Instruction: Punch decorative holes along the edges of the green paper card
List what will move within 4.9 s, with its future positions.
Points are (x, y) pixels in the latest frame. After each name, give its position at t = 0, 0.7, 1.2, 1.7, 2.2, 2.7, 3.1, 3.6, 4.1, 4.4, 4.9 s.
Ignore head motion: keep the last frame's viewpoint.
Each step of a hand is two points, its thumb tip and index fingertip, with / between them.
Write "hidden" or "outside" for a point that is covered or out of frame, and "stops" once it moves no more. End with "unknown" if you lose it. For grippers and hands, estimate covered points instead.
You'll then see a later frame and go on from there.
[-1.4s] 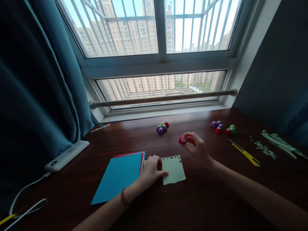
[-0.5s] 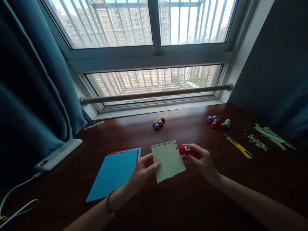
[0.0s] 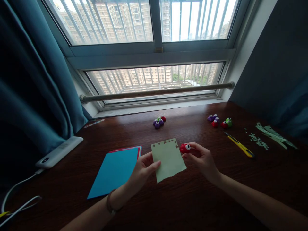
red craft punch: (185, 148) (184, 151) (182, 153) (180, 155) (179, 157) stops
left hand: (162, 161)/(165, 154) (162, 162)/(165, 154) (161, 161)/(164, 153) (164, 162)/(166, 154) (166, 163)/(162, 167) (166, 164)/(162, 168) (167, 164)/(163, 170) (166, 169)/(159, 172) (166, 168)/(158, 169) (166, 168)/(157, 168) (171, 171)/(169, 160)
right hand: (185, 155)/(185, 147) (184, 156)/(182, 149) (184, 157)/(181, 149) (182, 161)/(179, 151) (180, 161)/(178, 157) (180, 160)/(178, 156) (179, 161)/(177, 156) (180, 161)/(178, 157) (180, 162)/(178, 153) stops

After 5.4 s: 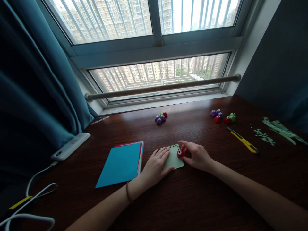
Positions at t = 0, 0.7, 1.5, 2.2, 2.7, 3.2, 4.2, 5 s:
red craft punch: (180, 153) (178, 151) (180, 152) (182, 152) (182, 152) (187, 138) (212, 118) (213, 115)
left hand: (173, 168)/(172, 151) (172, 167)/(172, 151) (168, 157)/(171, 146) (175, 161)/(183, 150) (177, 159)/(184, 149) (177, 162)/(177, 145) unknown
right hand: (183, 156)/(179, 143) (183, 155)/(179, 142) (182, 156)/(179, 142) (186, 159)/(182, 157) (183, 158)/(182, 157) (187, 142)/(185, 136) (211, 117)/(212, 116) (180, 153)/(181, 152)

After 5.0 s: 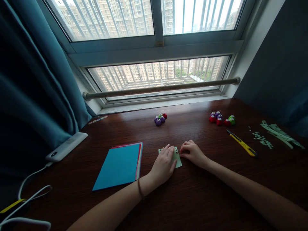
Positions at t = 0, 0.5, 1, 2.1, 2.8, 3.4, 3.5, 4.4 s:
green paper card: (171, 158) (171, 157) (171, 158) (171, 158) (171, 158) (170, 158) (170, 158) (171, 150)
purple craft punch: (158, 122) (158, 122) (158, 122) (157, 122) (178, 136) (188, 140) (188, 139) (187, 145)
left hand: (176, 160)/(177, 148) (176, 160)/(177, 149) (177, 161)/(178, 149) (178, 165)/(177, 149) (178, 164)/(179, 149) (171, 160)/(160, 151) (170, 161)/(159, 151) (170, 151)/(170, 149)
right hand: (180, 155)/(181, 154) (216, 125)/(216, 125) unknown

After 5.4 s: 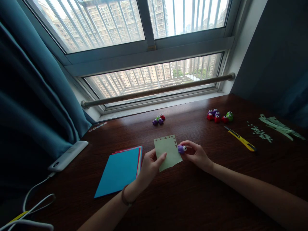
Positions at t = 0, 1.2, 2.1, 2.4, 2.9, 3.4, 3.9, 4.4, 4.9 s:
purple craft punch: (182, 150) (179, 150) (179, 150) (179, 153) stops
left hand: (167, 153)/(168, 151) (169, 153)/(169, 150) (171, 153)/(170, 152) (170, 157)/(168, 159) (170, 161)/(163, 157) (170, 159)/(157, 145) (174, 161)/(172, 147) (177, 165)/(183, 152) (174, 164)/(183, 153)
right hand: (181, 155)/(180, 147) (182, 155)/(178, 146) (182, 154)/(178, 148) (182, 156)/(179, 150) (182, 157)/(178, 151) (182, 158)/(178, 151) (182, 161)/(177, 149) (183, 160)/(183, 159) (183, 160)/(182, 160)

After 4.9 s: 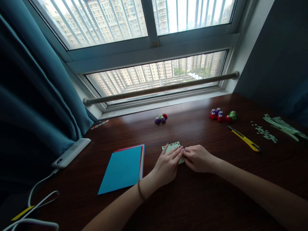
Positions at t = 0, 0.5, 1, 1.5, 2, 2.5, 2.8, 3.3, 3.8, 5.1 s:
purple craft punch: (183, 152) (183, 153) (184, 146) (187, 139) (198, 129) (207, 125) (209, 117) stops
left hand: (177, 163)/(186, 152) (179, 163)/(181, 147) (180, 163)/(180, 147) (183, 167)/(179, 149) (178, 160)/(178, 149) (179, 162)/(178, 149) (179, 162)/(179, 151) (175, 160)/(178, 159) (177, 160)/(177, 156) (176, 191)/(172, 172)
right hand: (186, 158)/(185, 158) (186, 156)/(180, 151) (185, 150)/(183, 145) (188, 141)/(187, 136) (197, 132)/(198, 128) (206, 126)/(207, 121) (203, 128)/(204, 120) (184, 155)/(182, 155) (184, 155)/(181, 154) (212, 146)/(210, 148)

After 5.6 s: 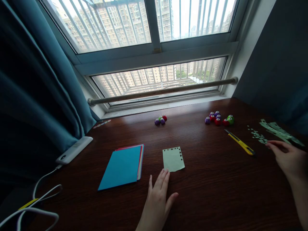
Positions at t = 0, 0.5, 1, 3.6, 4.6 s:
right hand: (270, 145)/(270, 143) (256, 144)/(257, 137) (247, 146)/(243, 140) (232, 154)/(229, 149) (241, 148)/(238, 144)

